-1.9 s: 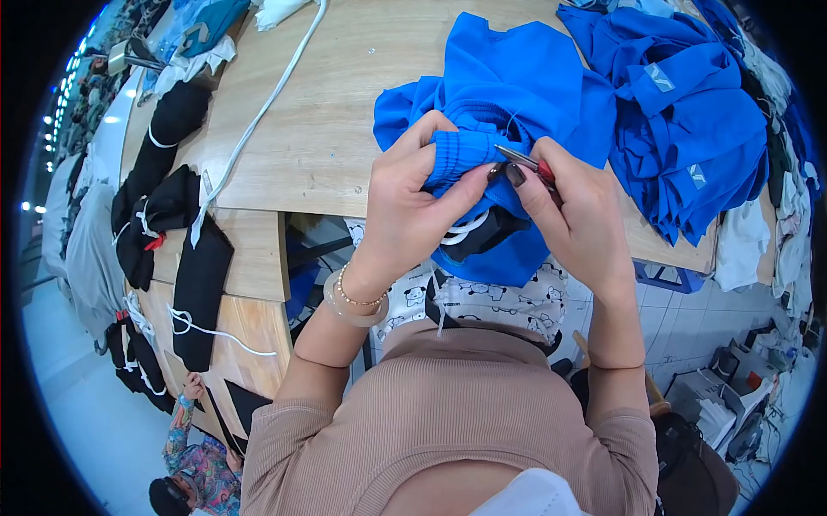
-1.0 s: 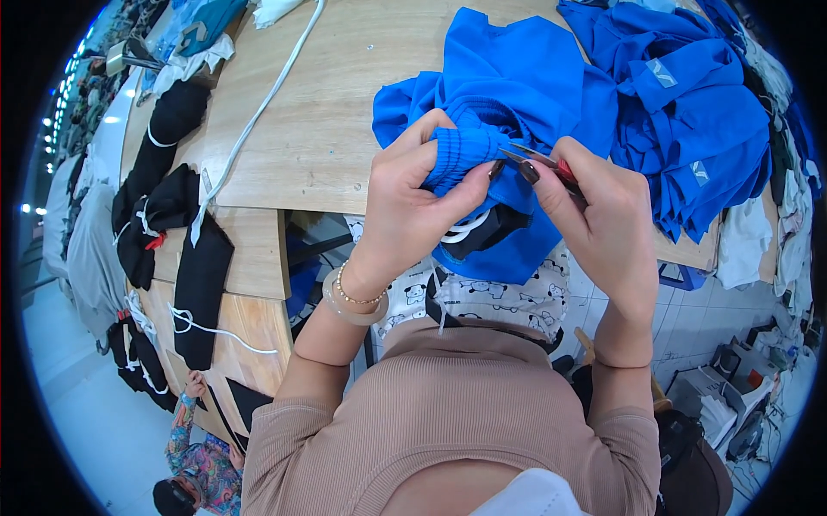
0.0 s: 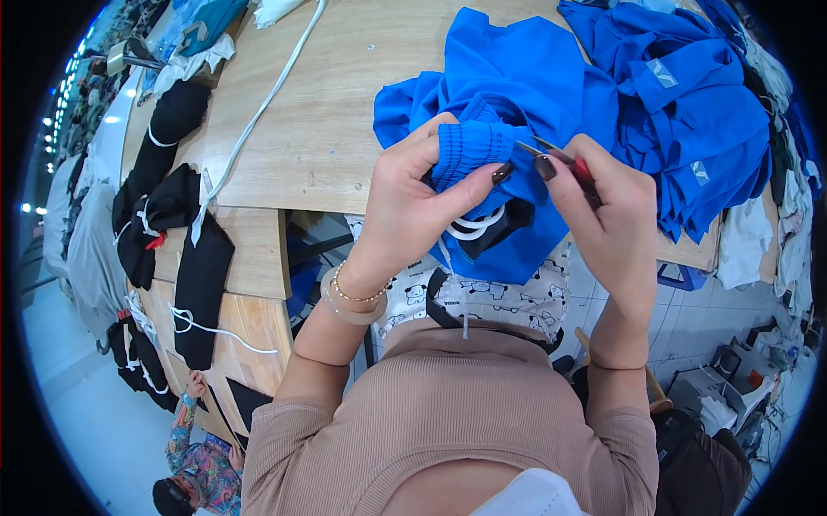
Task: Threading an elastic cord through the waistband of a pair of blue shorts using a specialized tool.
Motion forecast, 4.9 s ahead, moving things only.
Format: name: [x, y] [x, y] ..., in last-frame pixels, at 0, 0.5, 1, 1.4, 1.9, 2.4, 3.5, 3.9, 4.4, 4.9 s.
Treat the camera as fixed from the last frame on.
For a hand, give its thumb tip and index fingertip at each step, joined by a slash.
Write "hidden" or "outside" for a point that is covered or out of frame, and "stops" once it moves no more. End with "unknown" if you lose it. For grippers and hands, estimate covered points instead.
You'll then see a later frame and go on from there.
red-handled thread snips: [574, 168] [563, 170] [563, 167] [572, 103] [555, 108] [544, 106] [575, 175] [572, 173] [554, 159] [587, 170]
left hand: [494, 174]/[497, 155] [494, 174]/[499, 158] [492, 175]/[500, 157] [499, 186]/[510, 174] [496, 191]/[486, 181] [498, 193]/[510, 167] [485, 178]/[496, 158] [485, 178]/[496, 158] [495, 174]/[497, 152] [491, 173]/[496, 151]
right hand: [553, 166]/[569, 178] [542, 172]/[568, 182] [531, 170]/[556, 178] [542, 107]/[522, 95] [499, 126]/[529, 121] [508, 124]/[531, 121] [554, 177]/[570, 176] [548, 174]/[564, 174] [535, 160]/[539, 157] [561, 170]/[569, 165]

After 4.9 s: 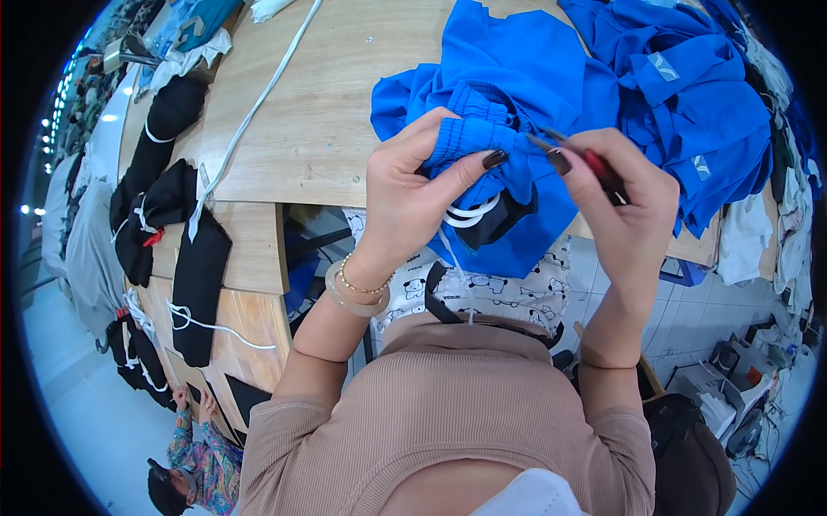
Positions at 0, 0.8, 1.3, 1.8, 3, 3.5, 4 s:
red-handled thread snips: [587, 160] [567, 159] [567, 158] [570, 144] [564, 155] [573, 155] [572, 109]
right hand: [561, 160]/[569, 156] [543, 160]/[553, 155] [541, 159]/[551, 157] [542, 147]/[541, 144] [542, 158]/[559, 160] [544, 166]/[559, 152] [544, 104]/[547, 109]

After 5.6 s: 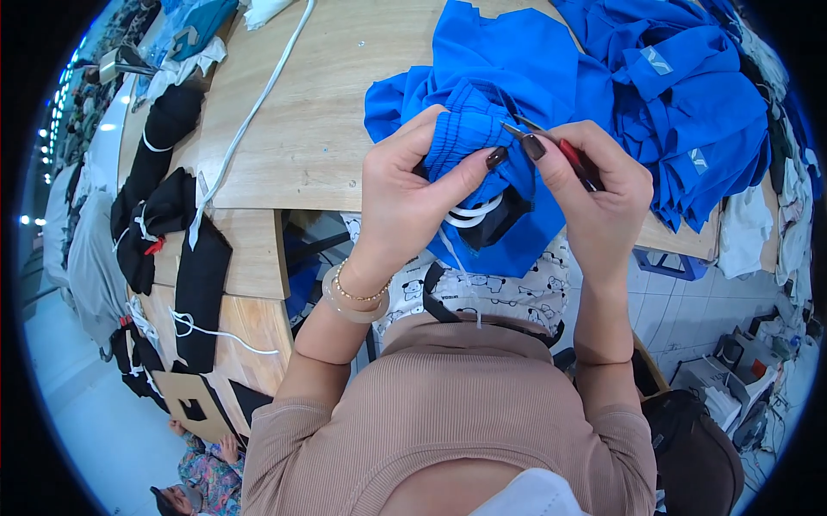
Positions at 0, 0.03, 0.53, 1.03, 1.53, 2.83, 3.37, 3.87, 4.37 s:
red-handled thread snips: [560, 151] [563, 151] [622, 137] [561, 155] [562, 155] [566, 156] [573, 155] [591, 114] [584, 144]
left hand: [488, 162]/[491, 143] [488, 161]/[491, 142] [488, 158]/[493, 137] [490, 164]/[491, 143] [489, 167]/[489, 142] [492, 172]/[497, 145] [489, 172]/[495, 149] [496, 179]/[501, 156] [491, 171]/[494, 149]
right hand: [532, 147]/[542, 148] [534, 145]/[543, 145] [584, 135]/[576, 131] [538, 159]/[565, 166] [539, 159]/[566, 164] [545, 160]/[567, 166] [551, 158]/[567, 156] [564, 104]/[570, 82] [556, 144]/[569, 141]

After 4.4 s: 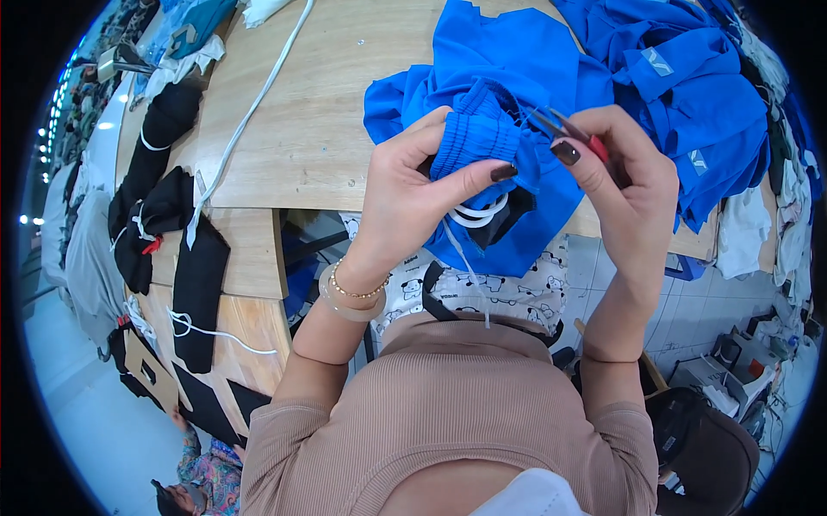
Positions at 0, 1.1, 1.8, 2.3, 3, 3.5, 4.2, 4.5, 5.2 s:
red-handled thread snips: [587, 144] [569, 156] [578, 159] [569, 161] [562, 156] [576, 148] [533, 117] [543, 118] [565, 163]
left hand: [493, 170]/[496, 149] [491, 165]/[492, 145] [492, 167]/[495, 145] [491, 167]/[492, 146] [493, 160]/[496, 140] [498, 166]/[499, 142] [494, 178]/[456, 180] [496, 178]/[487, 153] [469, 167]/[476, 141]
right hand: [558, 144]/[571, 142] [549, 157]/[569, 165] [558, 158]/[567, 160] [548, 163]/[564, 165] [533, 156]/[544, 157] [604, 126]/[555, 139] [499, 127]/[487, 127] [512, 120]/[501, 131] [543, 164]/[561, 169]

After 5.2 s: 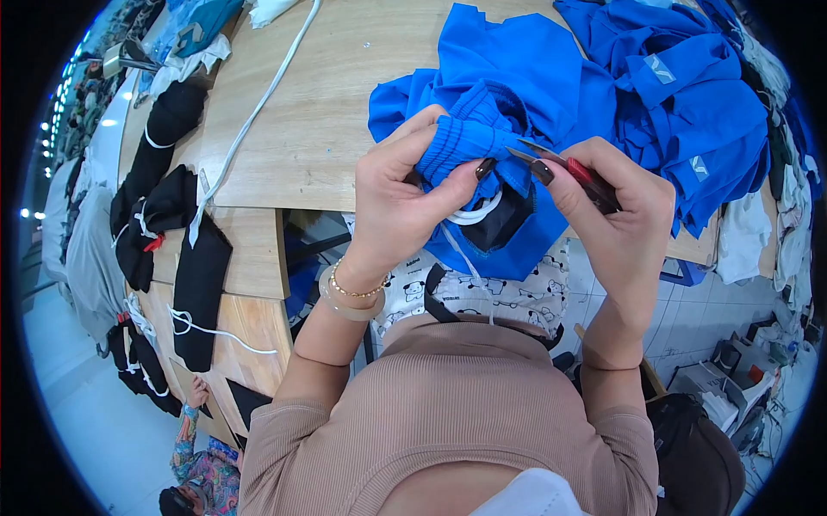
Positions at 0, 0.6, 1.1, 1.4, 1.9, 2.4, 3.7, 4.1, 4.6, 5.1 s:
red-handled thread snips: [569, 169] [567, 165] [559, 160] [551, 156] [621, 130] [565, 158] stops
left hand: [474, 171]/[481, 146] [474, 171]/[481, 146] [474, 169]/[481, 143] [474, 162]/[478, 138] [480, 162]/[482, 137] [479, 161]/[483, 136] [486, 153]/[486, 125] stops
right hand: [547, 169]/[564, 175] [545, 165]/[564, 173] [532, 164]/[541, 166] [528, 155]/[538, 157] [637, 119]/[615, 125] [541, 157]/[559, 163] stops

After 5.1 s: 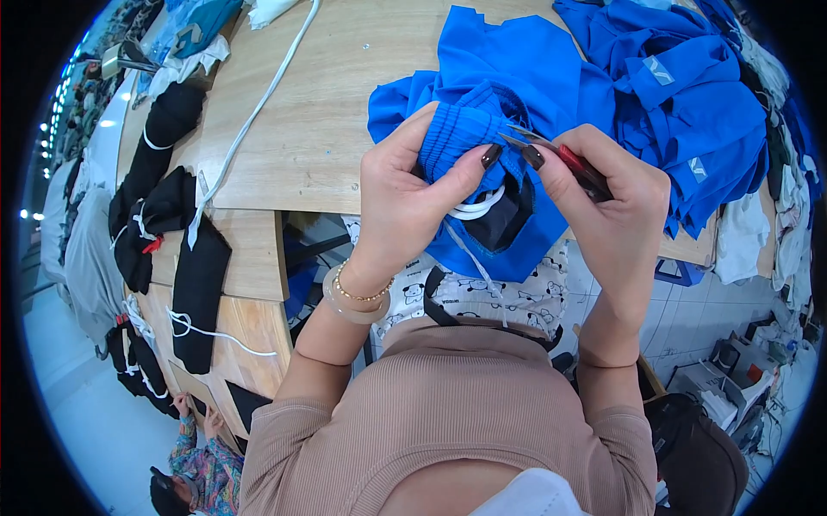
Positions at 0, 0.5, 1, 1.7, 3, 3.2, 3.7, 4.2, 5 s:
red-handled thread snips: [562, 155] [555, 150] [557, 136] [549, 144] [562, 160] [564, 159] [560, 155] [567, 163] [560, 160]
left hand: [484, 157]/[486, 131] [484, 158]/[483, 124] [489, 165]/[490, 132] [479, 165]/[481, 146] [476, 163]/[484, 144] [475, 160]/[484, 143] [477, 165]/[485, 147] stops
right hand: [541, 155]/[556, 162] [527, 153]/[536, 152] [531, 133]/[537, 136] [524, 140]/[537, 145] [536, 165]/[551, 164] [538, 164]/[553, 163] [529, 157]/[536, 157] [543, 167]/[560, 172] [529, 162]/[538, 161]

